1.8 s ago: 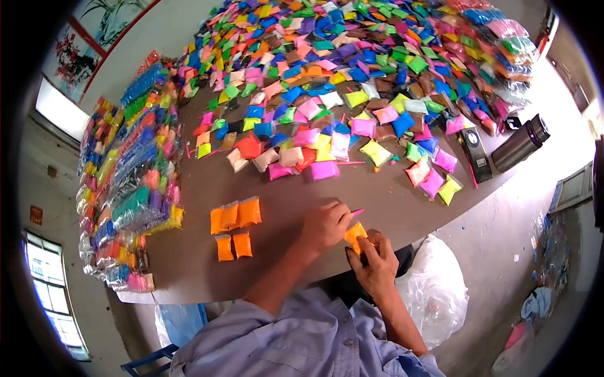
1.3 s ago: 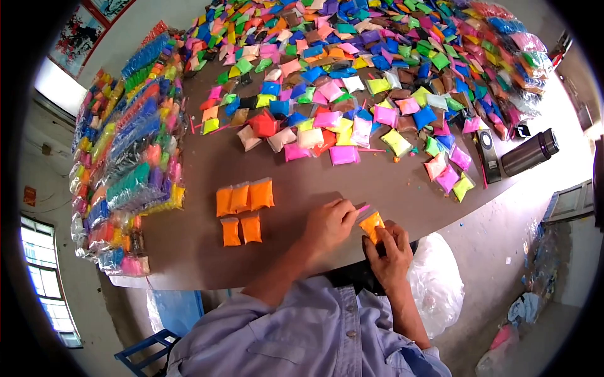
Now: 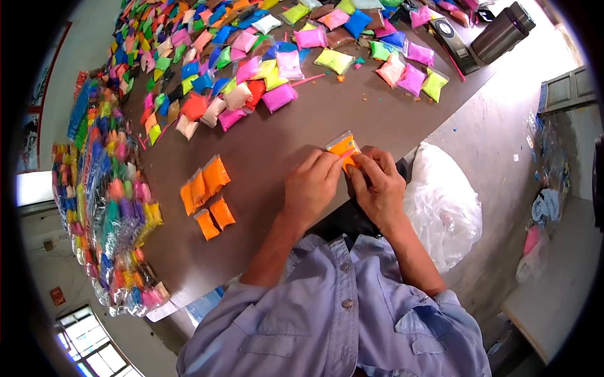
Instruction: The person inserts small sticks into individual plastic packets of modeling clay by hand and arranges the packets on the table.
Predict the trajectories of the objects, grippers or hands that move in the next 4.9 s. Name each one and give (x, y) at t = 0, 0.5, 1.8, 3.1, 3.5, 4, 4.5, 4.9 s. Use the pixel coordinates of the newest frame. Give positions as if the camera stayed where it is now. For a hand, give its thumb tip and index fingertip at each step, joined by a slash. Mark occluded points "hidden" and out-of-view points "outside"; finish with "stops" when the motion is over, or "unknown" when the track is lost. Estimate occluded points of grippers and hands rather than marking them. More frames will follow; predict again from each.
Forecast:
small pink plastic stick: (345, 155) (353, 136) (352, 146) (352, 147) (347, 142) (346, 144) stops
left hand: (339, 161)/(336, 159) (341, 144)/(342, 141) (336, 155)/(342, 151) (337, 155)/(338, 155) (333, 148)/(341, 142) (333, 149)/(339, 144) stops

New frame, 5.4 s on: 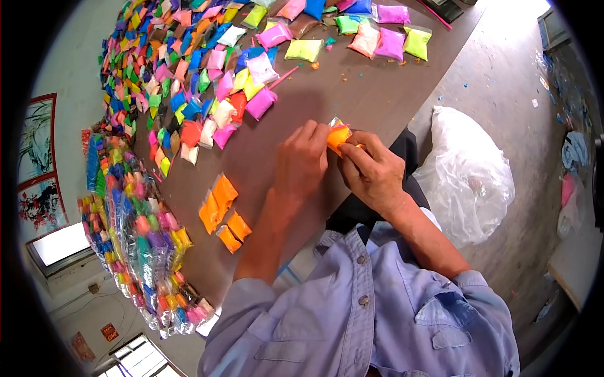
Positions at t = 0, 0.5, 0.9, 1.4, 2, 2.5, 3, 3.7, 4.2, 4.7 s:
small pink plastic stick: (337, 127) (327, 143) (339, 141) (339, 143) (336, 144) (335, 138) (334, 135) (333, 133) (343, 145) (336, 137)
left hand: (322, 139)/(325, 134) (327, 151)/(327, 146) (328, 153)/(329, 148) (328, 155)/(327, 153) (320, 159)/(325, 146) (320, 153)/(325, 142) (318, 153)/(326, 140) (319, 152)/(327, 140) (324, 156)/(334, 145) (322, 153)/(329, 143)
right hand: (347, 155)/(344, 148) (352, 156)/(353, 147) (348, 154)/(350, 152) (345, 153)/(346, 147) (341, 149)/(331, 126) (342, 151)/(334, 121) stops

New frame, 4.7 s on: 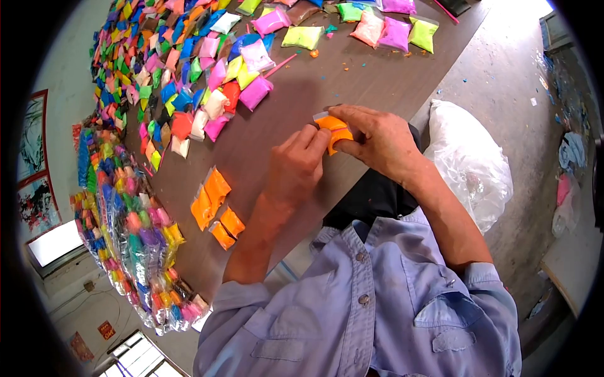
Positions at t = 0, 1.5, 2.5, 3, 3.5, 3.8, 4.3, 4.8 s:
small pink plastic stick: (336, 130) (312, 118) (305, 112) (287, 160) (324, 164) (344, 167) (354, 150) (358, 158)
orange clay packet: (335, 132) (333, 132) (333, 133) (341, 131) (357, 163) (366, 169) stops
left hand: (321, 147)/(328, 136) (304, 130)/(304, 125) (299, 124)/(299, 119) (283, 171)/(281, 169) (317, 175)/(313, 171) (335, 176)/(334, 172) (347, 164)/(345, 163) (345, 165)/(343, 165)
right hand: (340, 144)/(332, 110) (342, 145)/(332, 109) (343, 151)/(342, 135) (346, 142)/(349, 127) (376, 160)/(360, 154) (373, 166)/(372, 158) (373, 168)/(376, 164) (375, 168)/(376, 165)

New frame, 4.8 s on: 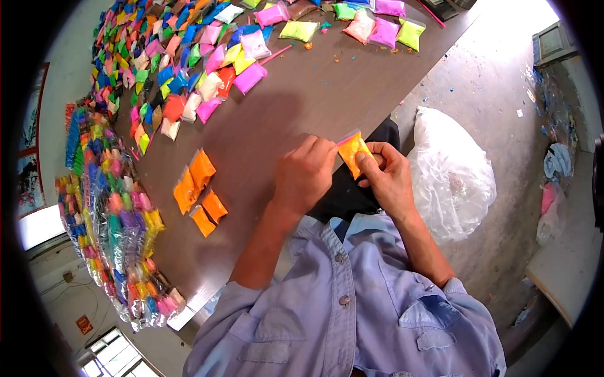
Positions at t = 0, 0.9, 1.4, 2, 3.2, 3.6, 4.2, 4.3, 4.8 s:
small pink plastic stick: (343, 140) (350, 125) (356, 141) (299, 145) (174, 219) stops
orange clay packet: (355, 154) (362, 149) (365, 149) (359, 146) (223, 191) stops
left hand: (331, 147)/(328, 147) (345, 137)/(341, 137) (343, 147)/(341, 149) (296, 160)/(293, 160) (175, 225)/(178, 226) stops
right hand: (360, 151)/(360, 150) (364, 151)/(366, 147) (365, 151)/(366, 148) (366, 145)/(366, 142) (231, 193)/(231, 181) (230, 193)/(228, 178) (244, 182)/(235, 171) (245, 183)/(235, 172) (246, 185)/(239, 174)

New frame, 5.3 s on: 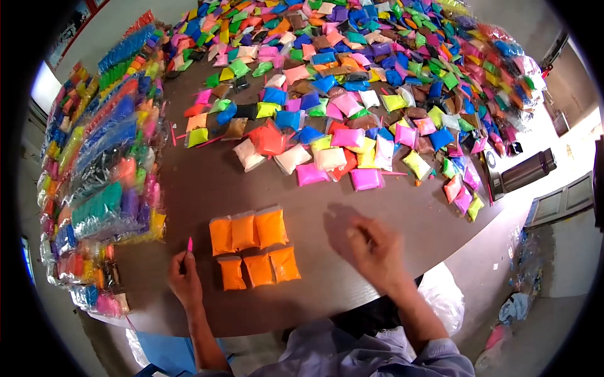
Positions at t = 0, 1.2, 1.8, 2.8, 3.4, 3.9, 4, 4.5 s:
small pink plastic stick: (190, 246) (189, 248) (190, 243) (183, 240) (397, 290) (401, 287) (402, 285) (406, 285)
orange clay packet: hidden (408, 79) (368, 252) (386, 249) (410, 287) stops
left hand: (187, 253)/(188, 255) (186, 255)/(186, 255) (188, 250)/(188, 250) (181, 248)/(182, 249) (384, 293)/(386, 292) (393, 291)/(394, 288) (394, 288)/(395, 286) (397, 286)/(395, 286)
right hand: (352, 229)/(352, 220) (423, 74)/(413, 81) (385, 241)/(373, 241) (401, 241)/(385, 246) (421, 284)/(409, 287) (416, 282)/(402, 282) (415, 282)/(401, 281) (413, 283)/(403, 285)

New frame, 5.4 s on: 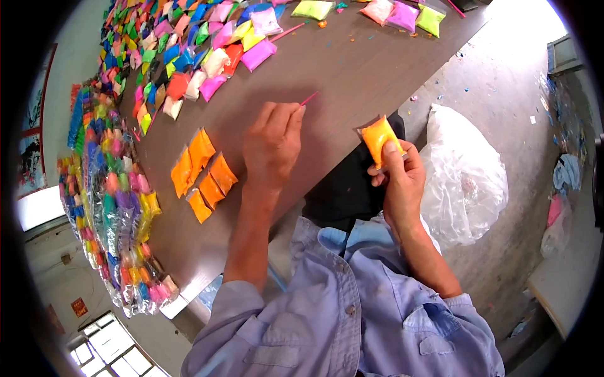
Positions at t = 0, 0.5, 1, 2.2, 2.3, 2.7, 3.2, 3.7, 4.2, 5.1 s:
small pink plastic stick: (308, 100) (345, 146) (342, 148) (341, 140) (335, 138) (327, 138) (321, 135) (315, 131) (335, 126) (319, 139)
orange clay packet: (381, 140) (351, 157) (348, 156) (347, 154) (346, 154) (346, 155) (340, 152) (337, 152) stops
left hand: (303, 114)/(300, 113) (331, 153)/(328, 150) (327, 156)/(325, 155) (329, 144)/(325, 146) (324, 142)/(320, 144) (317, 143)/(311, 146) (310, 145)/(304, 144) (308, 139)/(304, 140) (323, 128)/(321, 127) (308, 147)/(305, 148)
right hand: (390, 141)/(382, 142) (354, 157)/(355, 155) (352, 155)/(351, 159) (347, 158)/(352, 159) (348, 158)/(352, 159) (349, 159)/(352, 159) (349, 166)/(350, 151) (344, 172)/(338, 157) (344, 171)/(341, 158) (341, 175)/(332, 160)

